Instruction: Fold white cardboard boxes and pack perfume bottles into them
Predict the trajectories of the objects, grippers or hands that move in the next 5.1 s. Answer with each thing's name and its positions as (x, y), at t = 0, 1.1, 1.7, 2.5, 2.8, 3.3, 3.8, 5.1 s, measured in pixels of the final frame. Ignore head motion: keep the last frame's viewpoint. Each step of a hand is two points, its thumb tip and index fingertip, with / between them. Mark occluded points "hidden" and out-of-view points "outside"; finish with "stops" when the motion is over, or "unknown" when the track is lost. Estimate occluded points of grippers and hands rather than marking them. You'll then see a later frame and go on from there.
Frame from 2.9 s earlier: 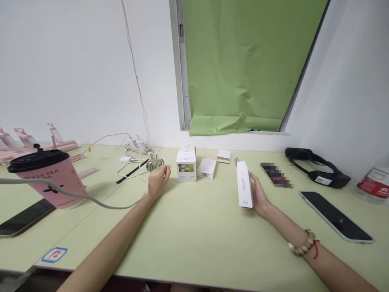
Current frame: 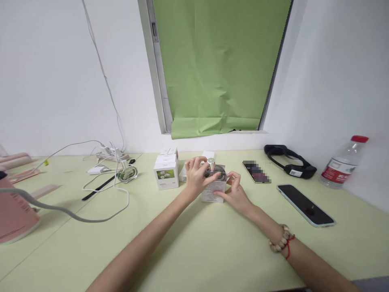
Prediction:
left hand: (218, 170)/(209, 171) (204, 180)/(202, 170) (203, 181)/(208, 175) (210, 193)/(217, 181) (211, 194)/(217, 181) (213, 196)/(216, 180) (209, 198)/(212, 184) (208, 185)/(212, 179)
right hand: (215, 192)/(225, 177) (223, 183)/(221, 170) (228, 179)/(222, 172) (226, 181)/(225, 175) (229, 173)/(225, 170) (223, 179)/(220, 179) (222, 180)/(218, 179) (223, 183)/(218, 179)

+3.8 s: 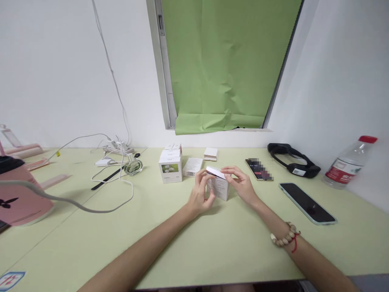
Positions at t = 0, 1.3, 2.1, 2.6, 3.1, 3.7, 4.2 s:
white printed perfume box with flower picture: (218, 184) (220, 184) (222, 187) (213, 188) (166, 181) (171, 176) (171, 176)
left hand: (212, 192)/(215, 179) (212, 179)/(215, 173) (214, 182)/(215, 175) (215, 194)/(211, 180) (165, 185)/(158, 172) (171, 186)/(166, 176) (180, 193)/(181, 178)
right hand: (225, 175)/(221, 174) (226, 178)/(221, 174) (233, 173)/(227, 172) (216, 191)/(215, 175) (221, 188)/(218, 186) (211, 170)/(211, 163) (209, 163)/(214, 156)

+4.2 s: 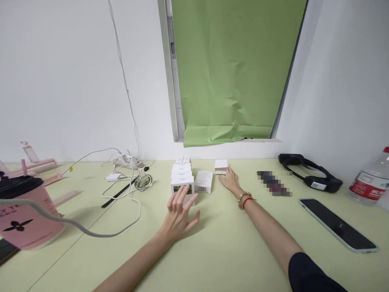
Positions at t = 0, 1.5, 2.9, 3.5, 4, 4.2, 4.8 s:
plain white cardboard insert: (221, 166) (235, 210) (240, 201) (243, 198) (243, 197) (240, 200) (239, 201)
left hand: (196, 210)/(198, 194) (227, 196)/(229, 190) (240, 213)/(238, 190) (245, 224)/(239, 190) (245, 224)/(239, 195) (232, 203)/(237, 193) (239, 210)/(235, 190)
right hand: (221, 175)/(225, 167) (229, 210)/(223, 200) (234, 200)/(240, 176) (239, 191)/(239, 176) (238, 191)/(236, 183) (237, 193)/(235, 182) (237, 195)/(239, 176)

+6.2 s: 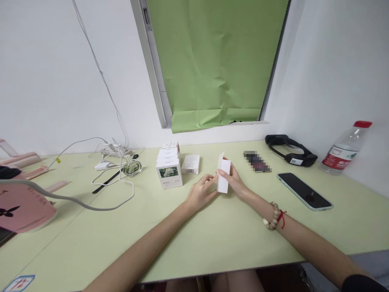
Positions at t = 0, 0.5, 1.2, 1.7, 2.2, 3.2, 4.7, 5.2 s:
white printed perfume box with barcode: (191, 164) (196, 167) (210, 186) (208, 185) (207, 177) (210, 174) stops
plain white cardboard insert: (223, 174) (225, 174) (228, 174) (227, 173) (226, 165) (214, 169) hidden hidden
left hand: (217, 191)/(219, 176) (203, 179)/(204, 170) (206, 179)/(207, 176) (205, 175)/(201, 168) (205, 181)/(209, 175) (215, 186)/(208, 174) (132, 172)/(120, 168) (141, 171)/(132, 165)
right hand: (219, 170)/(222, 157) (221, 168)/(227, 156) (227, 164)/(222, 169) (227, 164)/(220, 166) (238, 154)/(228, 157) (216, 179)/(212, 166) (214, 179)/(220, 163) (214, 179)/(218, 164)

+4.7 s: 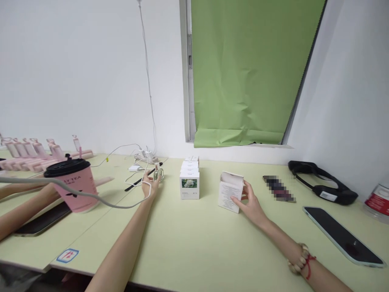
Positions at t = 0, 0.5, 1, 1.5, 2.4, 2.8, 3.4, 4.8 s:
white printed perfume box with barcode: (230, 192) (230, 191) (230, 190) (229, 195) (229, 195) (230, 196) (233, 196) (237, 205)
round glass perfume bottle: (157, 174) (160, 174) (180, 183) (219, 199) (228, 185) (229, 185) hidden (246, 192)
left hand: (159, 176)/(151, 171) (167, 176)/(161, 170) unknown
right hand: (233, 196)/(240, 181) (233, 196)/(238, 182) (235, 195)/(238, 182) (233, 198)/(232, 189) (234, 198)/(233, 189) (234, 199)/(233, 186) (241, 198)/(238, 190) (232, 217)/(234, 217)

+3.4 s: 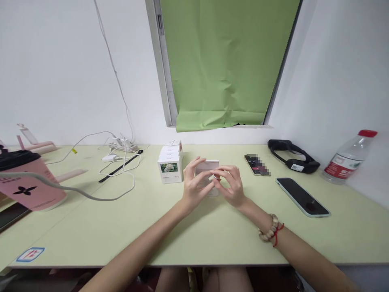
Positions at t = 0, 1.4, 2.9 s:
white printed perfume box with barcode: (208, 178) (214, 186) (210, 180)
left hand: (214, 178)/(214, 173) (208, 190)/(205, 185) (208, 185)/(204, 179)
right hand: (216, 179)/(213, 172) (206, 197)/(208, 197) (205, 186)/(209, 185)

